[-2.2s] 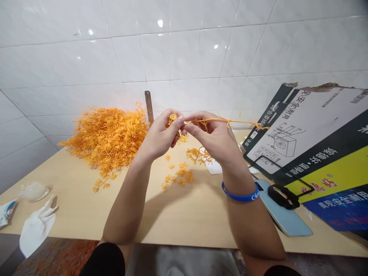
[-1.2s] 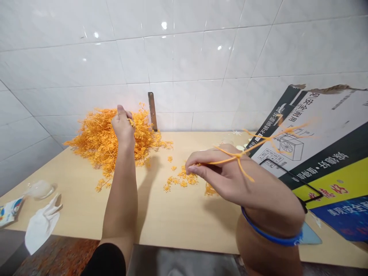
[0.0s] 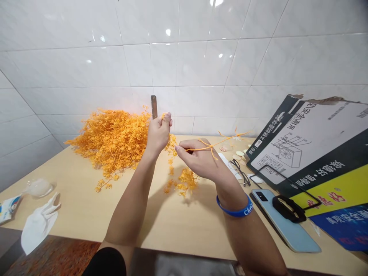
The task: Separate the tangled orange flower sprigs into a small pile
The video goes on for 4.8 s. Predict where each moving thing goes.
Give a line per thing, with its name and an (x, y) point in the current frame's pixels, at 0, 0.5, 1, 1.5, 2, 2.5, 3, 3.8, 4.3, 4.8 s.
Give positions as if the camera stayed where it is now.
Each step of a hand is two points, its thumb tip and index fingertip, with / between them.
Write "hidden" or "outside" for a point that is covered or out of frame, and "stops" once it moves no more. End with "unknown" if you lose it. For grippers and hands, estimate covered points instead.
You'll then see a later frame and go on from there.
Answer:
long orange flower sprig: (187, 155) (195, 152) (198, 145) (198, 146) (191, 147) (184, 158) (198, 143) (188, 147) (186, 154) (216, 171)
left hand: (171, 112)/(169, 128) (171, 126)/(170, 132) (168, 138)/(176, 135) (171, 137)/(177, 137) (184, 116)/(192, 125) (164, 111)/(172, 119) (171, 111)/(180, 115) (170, 113)/(176, 117) (177, 113)/(180, 128) (144, 113)/(149, 121)
right hand: (178, 148)/(191, 156) (185, 140)/(186, 151) (195, 129)/(192, 137) (198, 129)/(191, 134) (182, 137)/(185, 148) (171, 153)/(175, 164) (194, 124)/(189, 135) (178, 137)/(177, 146) (181, 133)/(186, 149) (206, 145)/(216, 167)

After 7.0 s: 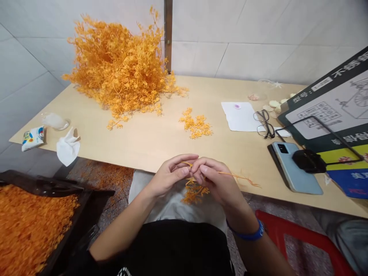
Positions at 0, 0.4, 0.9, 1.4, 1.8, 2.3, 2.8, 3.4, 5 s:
long orange flower sprig: (200, 178) (197, 178) (185, 179) (166, 183) (161, 189) (184, 186) (172, 184) (176, 184) (171, 197)
left hand: (190, 171)/(199, 158) (197, 190)/(195, 163) (129, 171)/(131, 165) (99, 233)/(99, 234) (153, 185)/(154, 170) (170, 173)/(172, 175) (143, 167)/(150, 166) (155, 178)/(166, 165) unknown
right hand: (198, 166)/(193, 174) (205, 166)/(200, 175) (191, 170)/(186, 176) (166, 171)/(163, 177) (166, 174)/(157, 178) (183, 176)/(177, 173) (167, 183)/(166, 181) (175, 180)/(170, 184) (169, 194)/(167, 200)

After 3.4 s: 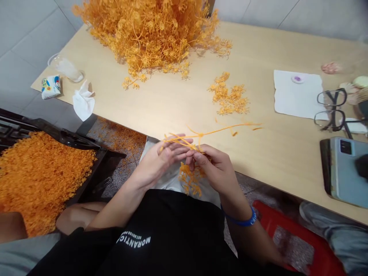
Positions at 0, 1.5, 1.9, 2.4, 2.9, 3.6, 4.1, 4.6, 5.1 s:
long orange flower sprig: (194, 157) (182, 169) (169, 165) (191, 156) (187, 163) (180, 177) (181, 174) (189, 174) (190, 176)
right hand: (193, 153)/(187, 157) (181, 166)/(177, 171) (175, 153)/(167, 146) (205, 148)/(194, 149) (192, 166)/(194, 172) (185, 196)/(196, 202) (193, 189)/(199, 193) (195, 176)/(189, 171) (196, 175)/(194, 183)

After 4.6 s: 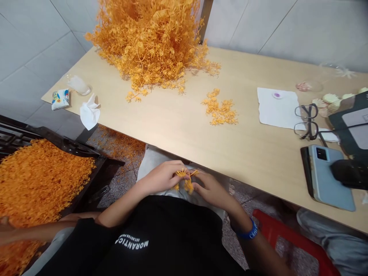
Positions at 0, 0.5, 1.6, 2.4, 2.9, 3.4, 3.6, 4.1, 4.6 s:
long orange flower sprig: (186, 180) (188, 180) (166, 167) (239, 170) (234, 177) (215, 171) (215, 176) (215, 180) (233, 188)
left hand: (185, 174)/(185, 178) (191, 181)/(191, 178) (171, 147)/(165, 162) (192, 105)/(192, 93) (220, 159)/(220, 161) (200, 145)/(196, 155) (206, 153)/(200, 161) (207, 163)/(192, 168) (159, 103)/(155, 117)
right hand: (191, 181)/(186, 177) (192, 180)/(190, 188) (179, 185)/(180, 197) (241, 175)/(217, 187) (253, 174)/(220, 187) (214, 175)/(201, 161) (207, 173)/(200, 182) (212, 172)/(214, 187) (231, 181)/(233, 199)

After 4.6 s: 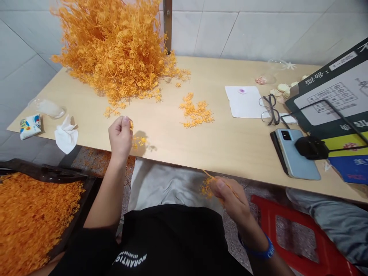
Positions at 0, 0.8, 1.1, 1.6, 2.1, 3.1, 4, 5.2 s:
long orange flower sprig: (212, 186) (230, 140) (226, 121) (186, 132) stops
small orange flower sprig: (137, 140) (180, 152) (183, 150) (185, 161) (202, 182) (196, 141) (189, 156) (187, 111)
left hand: (135, 116)/(135, 129) (176, 128)/(176, 138) (178, 128)/(177, 137) (187, 132)/(180, 146) (137, 108)/(141, 119) (198, 131)/(199, 131) (191, 141)/(181, 158) (189, 104)/(191, 104)
right hand: (215, 177)/(221, 194) (231, 110)/(220, 118) (214, 129)/(225, 118) (184, 153)/(192, 165) (204, 160)/(210, 175) (202, 139)/(206, 132) (188, 167)/(200, 180) (190, 160)/(183, 162)

